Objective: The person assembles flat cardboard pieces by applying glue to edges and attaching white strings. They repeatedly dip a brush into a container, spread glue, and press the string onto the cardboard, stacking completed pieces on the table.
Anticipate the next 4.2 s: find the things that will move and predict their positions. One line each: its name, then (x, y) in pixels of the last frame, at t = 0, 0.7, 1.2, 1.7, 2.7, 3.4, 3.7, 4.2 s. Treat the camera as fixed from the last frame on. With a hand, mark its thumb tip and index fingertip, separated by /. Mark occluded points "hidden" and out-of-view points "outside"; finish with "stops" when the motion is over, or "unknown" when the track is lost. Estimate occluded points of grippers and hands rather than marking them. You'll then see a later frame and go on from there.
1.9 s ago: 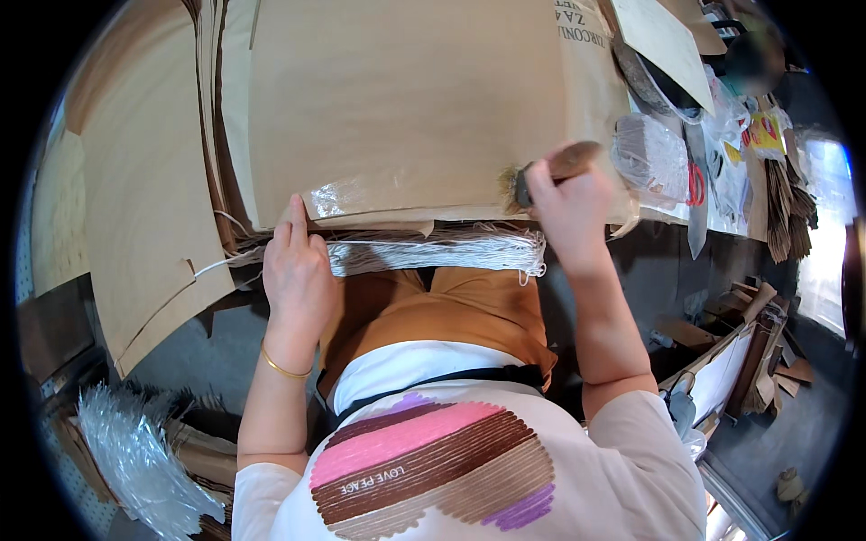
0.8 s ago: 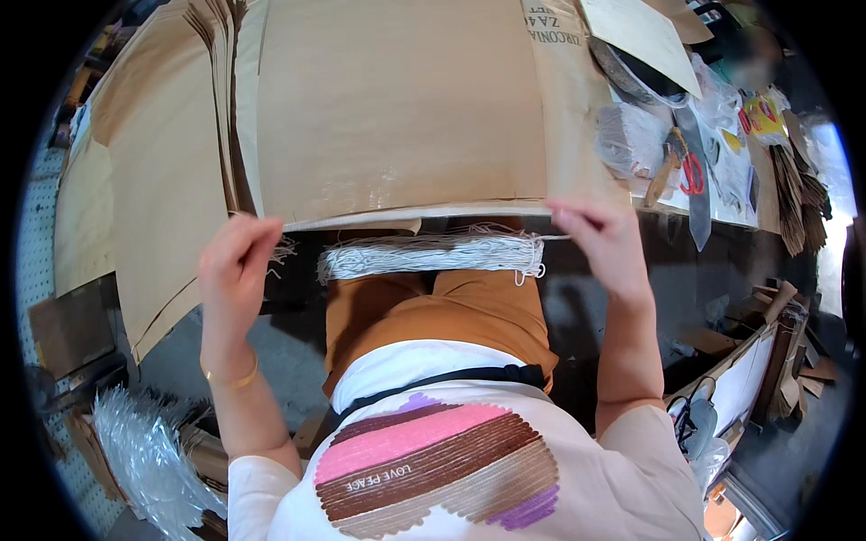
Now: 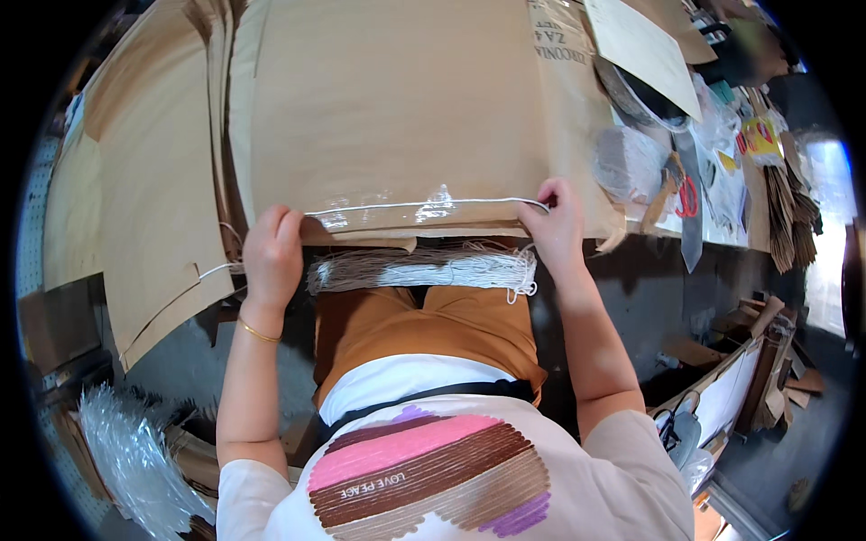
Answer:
wooden-handled glue brush: (663, 193) (663, 193) (663, 193) (663, 193) (663, 193) (663, 193) (669, 185) (702, 121)
flat brown paper bag: (395, 101) (392, 100) (401, 97) (398, 76) (239, 121) (150, 173) stops
flat brown paper bag: hidden hidden hidden hidden hidden (350, 79) (391, 78) (404, 88)
left hand: (293, 225)/(301, 211) (304, 193)/(289, 196) (343, 233)/(289, 183) (329, 220)/(287, 184) (183, 336)/(192, 340) (201, 291)/(184, 268) (279, 189)/(249, 163) (297, 233)/(290, 204)
right hand: (524, 206)/(539, 202) (504, 181)/(513, 176) (493, 202)/(536, 165) (512, 192)/(536, 170) (429, 194)/(427, 176) (561, 236)/(547, 208) (652, 226)/(648, 185) (710, 112)/(714, 130)

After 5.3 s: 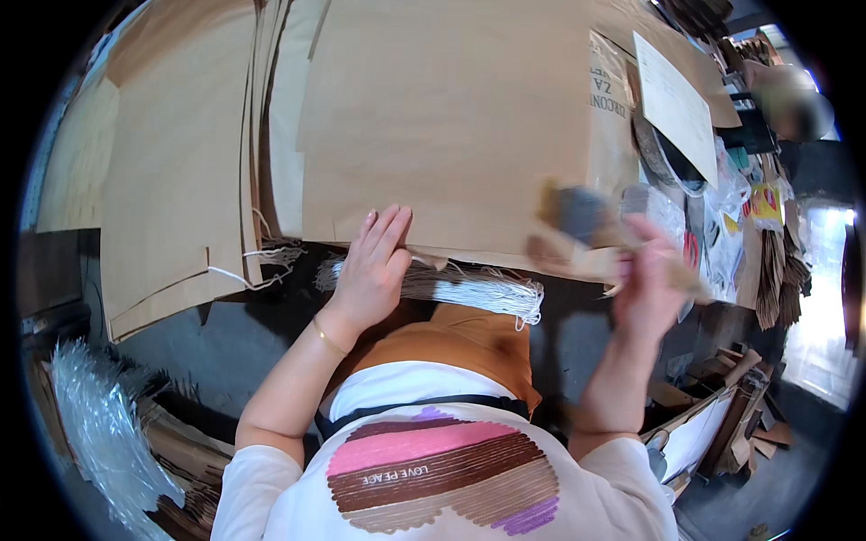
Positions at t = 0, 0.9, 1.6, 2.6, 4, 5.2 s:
wooden-handled glue brush: (609, 230) (490, 229) (680, 224) (671, 254) stops
flat brown paper bag: (447, 115) (447, 115) (447, 115) (447, 115) (449, 125) (176, 132)
left hand: (396, 261)/(395, 257) (350, 274)/(344, 266) (339, 274)/(334, 280) (334, 211)/(331, 211) (396, 234)/(401, 204) (135, 328)/(143, 333)
right hand: (646, 239)/(640, 218) (479, 224)/(485, 225) (702, 240)/(696, 224) (552, 239)/(556, 234) (503, 214)/(517, 191) (361, 201)/(349, 179)

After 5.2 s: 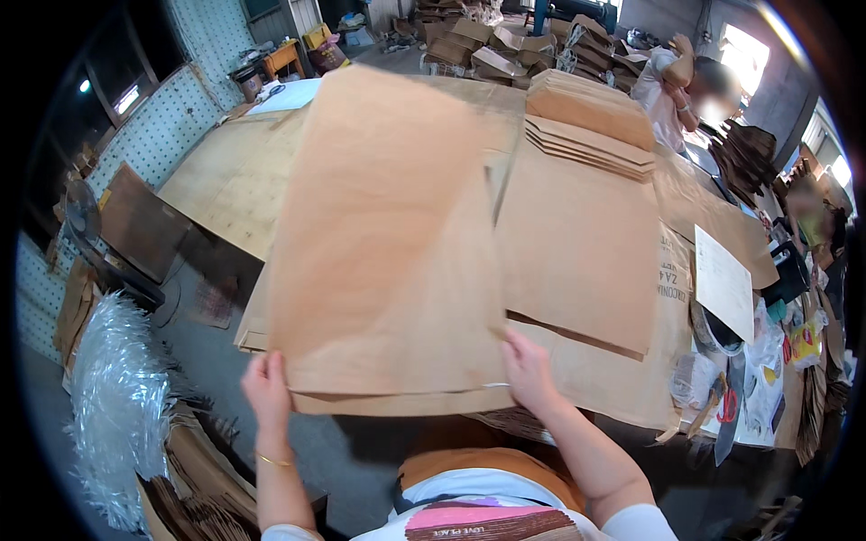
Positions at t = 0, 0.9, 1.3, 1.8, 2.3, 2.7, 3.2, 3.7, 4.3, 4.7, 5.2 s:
wooden-handled glue brush: (709, 403) (709, 403) (709, 403) (709, 403) (709, 403) (709, 403) (709, 403) (703, 424) (706, 424) (753, 353) (746, 338)
flat brown paper bag: (386, 237) (366, 219) (387, 175) (408, 141) stops
stack of brown bags with strings: (257, 318) (367, 229) (388, 183) (406, 151) stops
staggered batch of brown paper bags: (579, 237) (579, 237) (579, 237) (579, 240) (583, 257) (572, 298) stops
left hand: (277, 350)/(278, 359) (326, 325)/(336, 316) (341, 248)/(351, 244) (502, 270)/(493, 257) (504, 274)/(502, 275) (479, 379)/(477, 324) (497, 413)/(499, 402) (490, 423)/(494, 414) (486, 420)/(491, 412) (487, 423)/(490, 419) (516, 411)/(515, 409)
right hand: (508, 344)/(502, 327) (510, 411)/(505, 402) (563, 381)/(561, 373) (646, 313)/(652, 308) (654, 324)/(648, 326) (612, 419)/(638, 389) (695, 410)/(700, 389) (695, 416)/(705, 408) (701, 434)/(704, 422) (748, 346)/(747, 348) (748, 328)/(745, 342)

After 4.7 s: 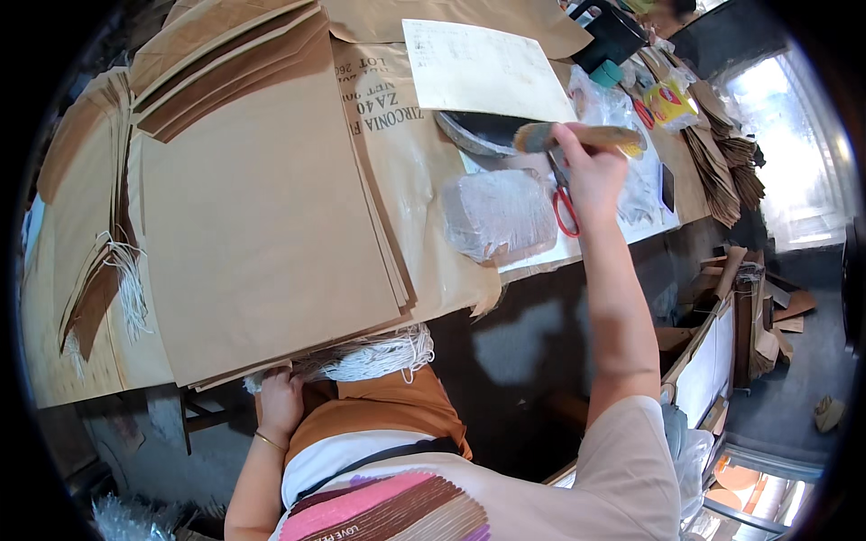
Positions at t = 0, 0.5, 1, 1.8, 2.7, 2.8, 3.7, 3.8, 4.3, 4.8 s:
wooden-handled glue brush: (575, 137) (554, 119) (570, 93) (204, 373) (345, 296) (348, 305) (509, 242) stops
white string: hidden hidden hidden hidden hidden hidden (272, 344) (280, 322) (293, 326) (296, 320)
left hand: (299, 385)/(300, 378) (280, 383)/(277, 384) (279, 358)/(275, 367) (224, 404)/(220, 398) (221, 402)/(221, 406) (220, 402)/(220, 410) (172, 379)/(171, 372) (194, 357)/(193, 352) (199, 367)/(192, 367) (203, 356)/(193, 355)
right hand: (558, 130)/(561, 132) (550, 104)/(558, 123) (549, 93)/(570, 106) (217, 369)/(206, 360) (347, 289)/(365, 287) (353, 282)/(364, 285) (401, 311)/(399, 301) (391, 291)/(395, 286) (394, 290)/(403, 287) (385, 311)/(403, 301)

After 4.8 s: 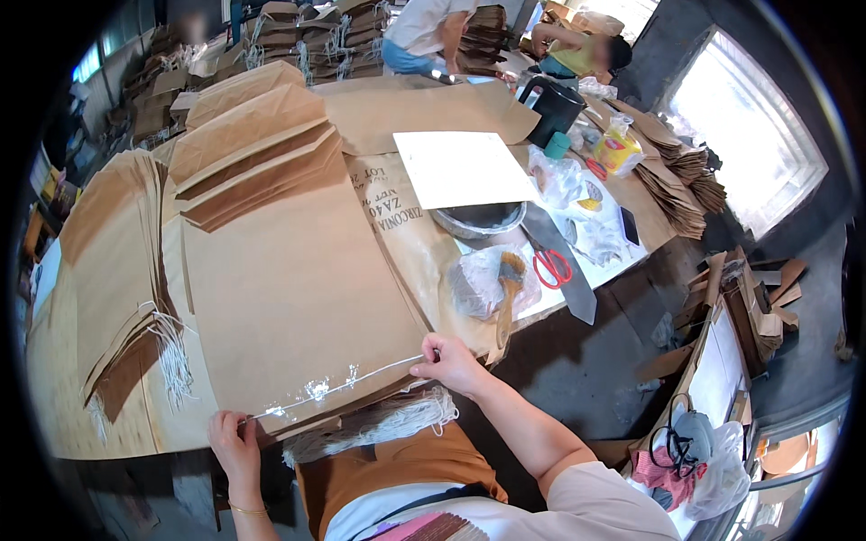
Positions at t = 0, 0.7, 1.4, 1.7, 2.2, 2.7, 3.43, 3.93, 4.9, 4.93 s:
white string: (338, 387) (341, 386) (343, 383) (345, 382) (348, 383) (345, 385) (338, 391) (330, 393) (354, 450) (352, 447)
left hand: (249, 424)/(241, 422) (252, 425)/(252, 420) (249, 423)/(251, 418) (247, 425)/(249, 419) (245, 426)/(248, 420) (246, 426)/(249, 419) (250, 428)/(252, 421) (253, 425)/(250, 423) (272, 482)/(272, 481) (269, 480)/(269, 479)
right hand: (413, 373)/(427, 362) (424, 357)/(430, 342) (423, 363)/(426, 349) (421, 366)/(423, 347) (417, 367)/(422, 348) (416, 368)/(421, 357) (412, 362)/(425, 358) (427, 356)/(432, 351) (454, 400)/(455, 398) (453, 399)/(455, 396)

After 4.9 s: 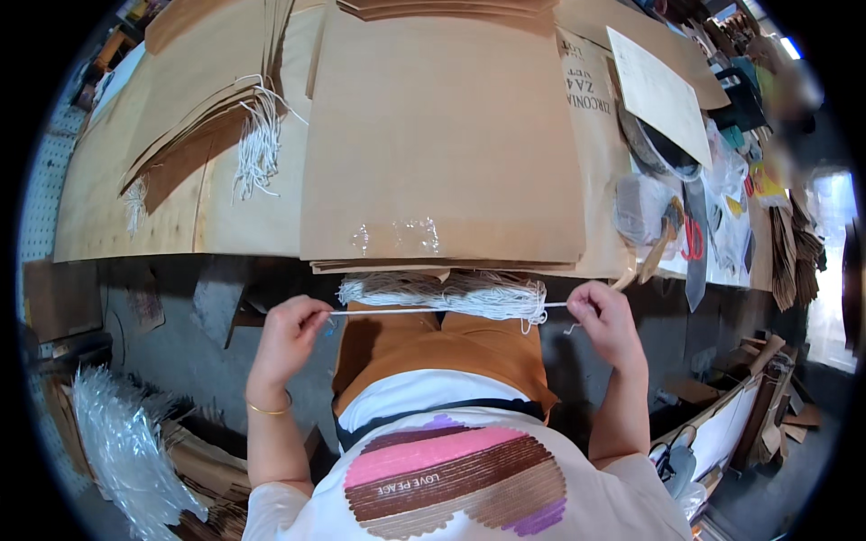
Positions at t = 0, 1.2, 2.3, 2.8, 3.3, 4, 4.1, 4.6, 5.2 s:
staggered batch of brown paper bags: (441, 119) (443, 134) (444, 128) (435, 109) (433, 90) (429, 99) (435, 113) (436, 132) (450, 127)
left hand: (325, 314)/(325, 312) (318, 265)/(309, 227) (314, 283)/(325, 273) (322, 291)/(332, 281) (325, 276)/(332, 268) (325, 239)/(313, 250) (323, 238)/(314, 250) (307, 217)/(305, 229) (285, 203)/(288, 212)
right hand: (572, 307)/(574, 305) (565, 266)/(575, 243) (472, 95)/(460, 76) outside outside outside outside (558, 186)/(565, 162) (546, 273)/(562, 248)

